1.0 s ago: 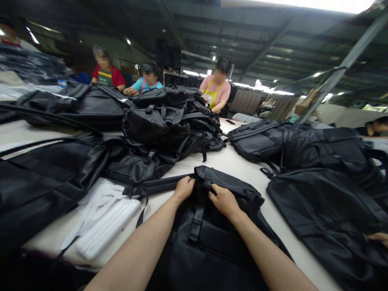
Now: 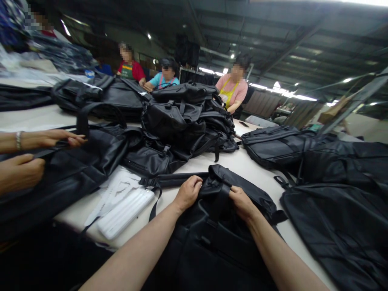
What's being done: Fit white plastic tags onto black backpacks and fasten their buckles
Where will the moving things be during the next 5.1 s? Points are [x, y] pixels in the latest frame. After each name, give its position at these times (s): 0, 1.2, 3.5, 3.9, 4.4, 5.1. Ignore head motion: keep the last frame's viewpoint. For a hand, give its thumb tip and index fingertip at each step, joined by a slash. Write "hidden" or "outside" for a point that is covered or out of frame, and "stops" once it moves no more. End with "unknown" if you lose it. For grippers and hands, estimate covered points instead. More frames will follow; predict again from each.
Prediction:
black backpack with buckled flap: [218, 241] [224, 243] [233, 218] [217, 232] [225, 232] [228, 229]
left hand: [200, 182]/[202, 183] [207, 186]/[207, 191] [249, 202]/[242, 196] [252, 206]/[254, 208] [255, 205]/[258, 207] [260, 207]/[261, 205]
right hand: [221, 188]/[216, 190] [214, 182]/[213, 179] [277, 245]/[274, 238] [273, 208]/[266, 216] [271, 180]/[268, 185] [267, 190]/[259, 186]

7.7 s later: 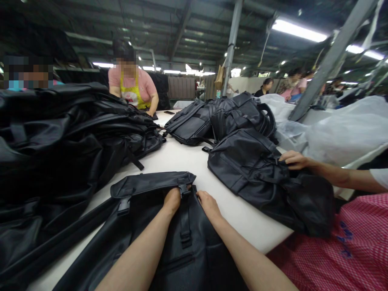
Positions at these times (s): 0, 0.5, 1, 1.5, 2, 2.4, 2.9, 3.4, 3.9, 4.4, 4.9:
black backpack with buckled flap: [161, 244] [160, 246] [157, 257] [165, 282] outside outside outside [149, 288] [149, 284] outside outside
left hand: [187, 189]/[187, 189] [186, 188]/[186, 191] [182, 199]/[186, 196] [157, 215]/[154, 201] [83, 258]/[96, 250] [103, 240]/[112, 230] [115, 232]/[117, 226] [115, 235]/[115, 241] [119, 234]/[123, 228] [115, 239]/[125, 234] [126, 221]/[129, 224]
right hand: [198, 198]/[195, 197] [196, 195]/[195, 197] [191, 209]/[186, 204] [190, 207]/[186, 204] [174, 246]/[172, 236] [127, 267]/[125, 263] [125, 223]/[121, 219] [123, 229]/[119, 230] [122, 226]/[126, 220] [120, 229]/[130, 234] [120, 245]/[124, 248]

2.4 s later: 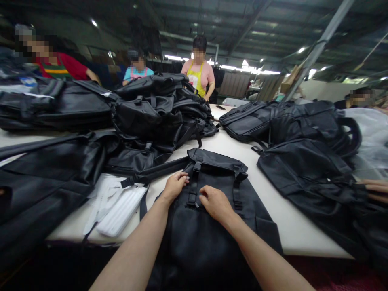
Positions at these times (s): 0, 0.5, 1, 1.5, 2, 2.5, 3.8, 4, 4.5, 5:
black backpack with buckled flap: [211, 222] [210, 217] [212, 214] [211, 212] [212, 214] [212, 214] [210, 218] [211, 219] [211, 220] [212, 223]
left hand: [186, 176]/[189, 174] [195, 174]/[195, 172] [195, 176]/[193, 179] [196, 177]/[196, 175] [195, 178]/[199, 178] [203, 171]/[202, 174] [198, 180]/[195, 185] stops
right hand: [203, 195]/[200, 193] [199, 173]/[194, 170] [199, 175]/[196, 175] [200, 173]/[200, 171] [200, 173]/[203, 179] [200, 181]/[201, 185] [199, 189]/[200, 195] [202, 194]/[196, 187] [184, 214]/[183, 214] outside/[170, 283]

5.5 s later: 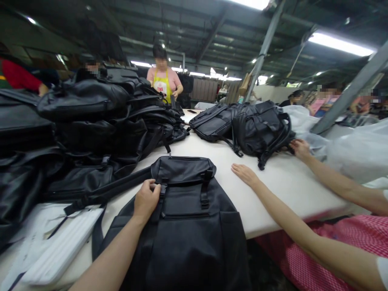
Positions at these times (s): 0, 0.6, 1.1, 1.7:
black backpack with buckled flap: [181, 226] [179, 220] [181, 215] [179, 217]
left hand: [161, 185]/[157, 181] [203, 178]/[205, 185] [206, 176]/[207, 183] [206, 182]/[206, 184]
right hand: [235, 168]/[234, 171] [215, 177]/[212, 174] [210, 176]/[206, 174] [209, 180]/[206, 180]

